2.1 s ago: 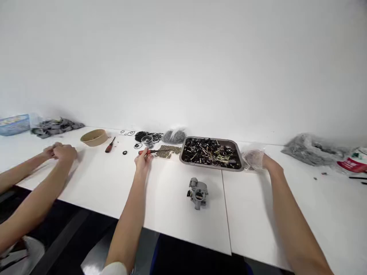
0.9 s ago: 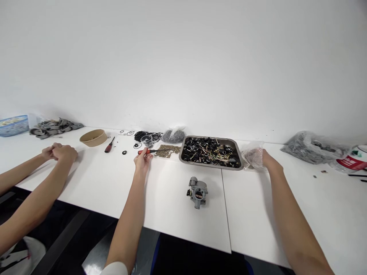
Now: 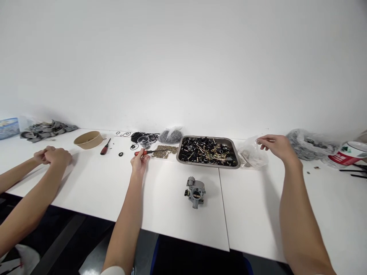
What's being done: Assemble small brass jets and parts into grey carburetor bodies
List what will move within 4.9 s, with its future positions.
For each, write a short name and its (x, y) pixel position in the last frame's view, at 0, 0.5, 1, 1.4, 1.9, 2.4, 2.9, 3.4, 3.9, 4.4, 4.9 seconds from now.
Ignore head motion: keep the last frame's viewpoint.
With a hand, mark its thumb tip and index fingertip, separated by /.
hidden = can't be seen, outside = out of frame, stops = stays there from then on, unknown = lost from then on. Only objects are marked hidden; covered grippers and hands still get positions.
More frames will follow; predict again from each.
red-handled screwdriver: (143, 153) (143, 152) (144, 152) (145, 152) (145, 151) (145, 151) (147, 150) (167, 153) (175, 158) stops
small brass disc: hidden (237, 147) (198, 189) (197, 192) stops
left hand: (145, 148)/(143, 151) (145, 147)/(143, 151) (145, 146)/(144, 150) (146, 146)/(145, 149) (146, 146)/(146, 149) (146, 147)/(146, 149) (146, 144)/(147, 147) (166, 148)/(168, 150) (174, 153)/(175, 155) stops
right hand: (259, 140)/(258, 142) (236, 148)/(234, 145) (198, 186)/(196, 185) (197, 192)/(194, 190) (197, 193)/(192, 189) (196, 192)/(191, 188) (198, 180)/(194, 176) (202, 172)/(201, 165) (199, 175)/(199, 172) (198, 176)/(200, 176) (198, 176)/(200, 177)

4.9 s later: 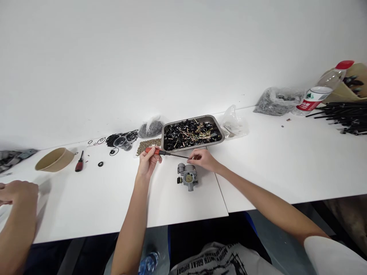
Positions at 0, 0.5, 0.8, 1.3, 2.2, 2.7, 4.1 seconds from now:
red-handled screwdriver: (158, 152) (158, 152) (159, 152) (169, 137) (148, 138) (98, 144) (81, 149)
left hand: (155, 148)/(158, 148) (156, 148)/(159, 148) (158, 148)/(160, 150) (176, 138)/(173, 137) (160, 145)/(158, 142) (98, 150)/(117, 140) (83, 157)/(100, 143)
right hand: (186, 162)/(189, 162) (186, 162)/(189, 162) (187, 162)/(190, 163) (188, 160)/(190, 161) (185, 168)/(182, 166) (174, 178)/(172, 175) (170, 182)/(179, 177)

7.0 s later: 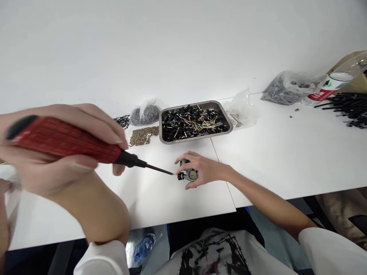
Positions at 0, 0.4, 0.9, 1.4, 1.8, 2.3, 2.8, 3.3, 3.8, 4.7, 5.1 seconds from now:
red-handled screwdriver: (80, 146) (169, 142) (178, 144) (180, 145) (180, 144) (186, 146) (191, 147) (189, 147) (192, 148) (200, 146) (195, 147)
left hand: (100, 159)/(111, 133) (186, 157)/(183, 150) (192, 157)/(192, 147) (197, 157)/(193, 151) (196, 157)/(193, 148) (201, 156)/(194, 152) (204, 157)/(198, 152) (202, 157)/(197, 153) (207, 159)/(200, 153) (203, 153)/(216, 135) (201, 148)/(217, 135)

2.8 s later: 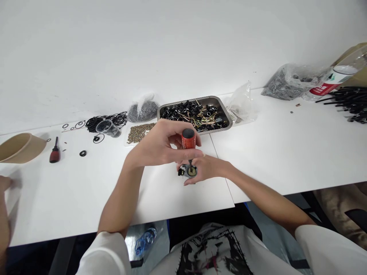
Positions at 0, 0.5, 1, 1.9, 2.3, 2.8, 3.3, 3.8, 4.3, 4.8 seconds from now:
red-handled screwdriver: (189, 144) (187, 143) (190, 145) (199, 142) (193, 144) (187, 142) (194, 143) (195, 143) (193, 143) (194, 147)
left hand: (202, 154)/(196, 149) (201, 153)/(196, 149) (205, 156)/(199, 150) (202, 150)/(215, 131) (199, 145)/(216, 131) (194, 139)/(207, 127) (204, 142)/(209, 124) (205, 149)/(210, 128) (193, 140)/(210, 130) (202, 157)/(192, 141)

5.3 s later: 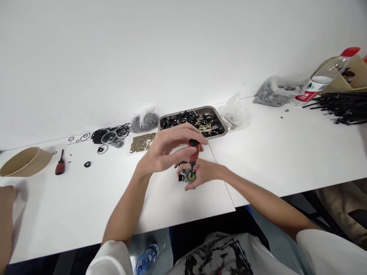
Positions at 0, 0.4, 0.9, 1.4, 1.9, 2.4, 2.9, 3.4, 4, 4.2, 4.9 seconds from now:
red-handled screwdriver: (194, 153) (190, 148) (192, 150) (191, 150) (190, 150) (191, 150) (186, 151) (188, 152) (189, 154) (190, 153) (188, 156)
left hand: (199, 155)/(211, 145) (191, 142)/(203, 134) (195, 152)/(206, 139) (196, 154)/(204, 143) (196, 158)/(203, 143) (197, 158)/(204, 144) (194, 156)/(199, 142) (195, 159)/(202, 145) (193, 156)/(204, 139) (193, 153)/(206, 144) (194, 165)/(202, 150)

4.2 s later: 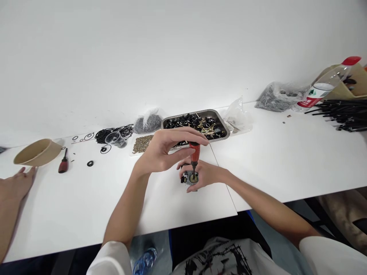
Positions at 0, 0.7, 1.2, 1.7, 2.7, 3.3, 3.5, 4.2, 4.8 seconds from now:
left hand: (197, 154)/(211, 145) (198, 166)/(206, 151) (197, 164)/(208, 153) (197, 162)/(207, 148) (198, 168)/(209, 159) (200, 162)/(212, 147) (197, 155)/(212, 147) (196, 159)/(211, 149) (201, 163)/(207, 149)

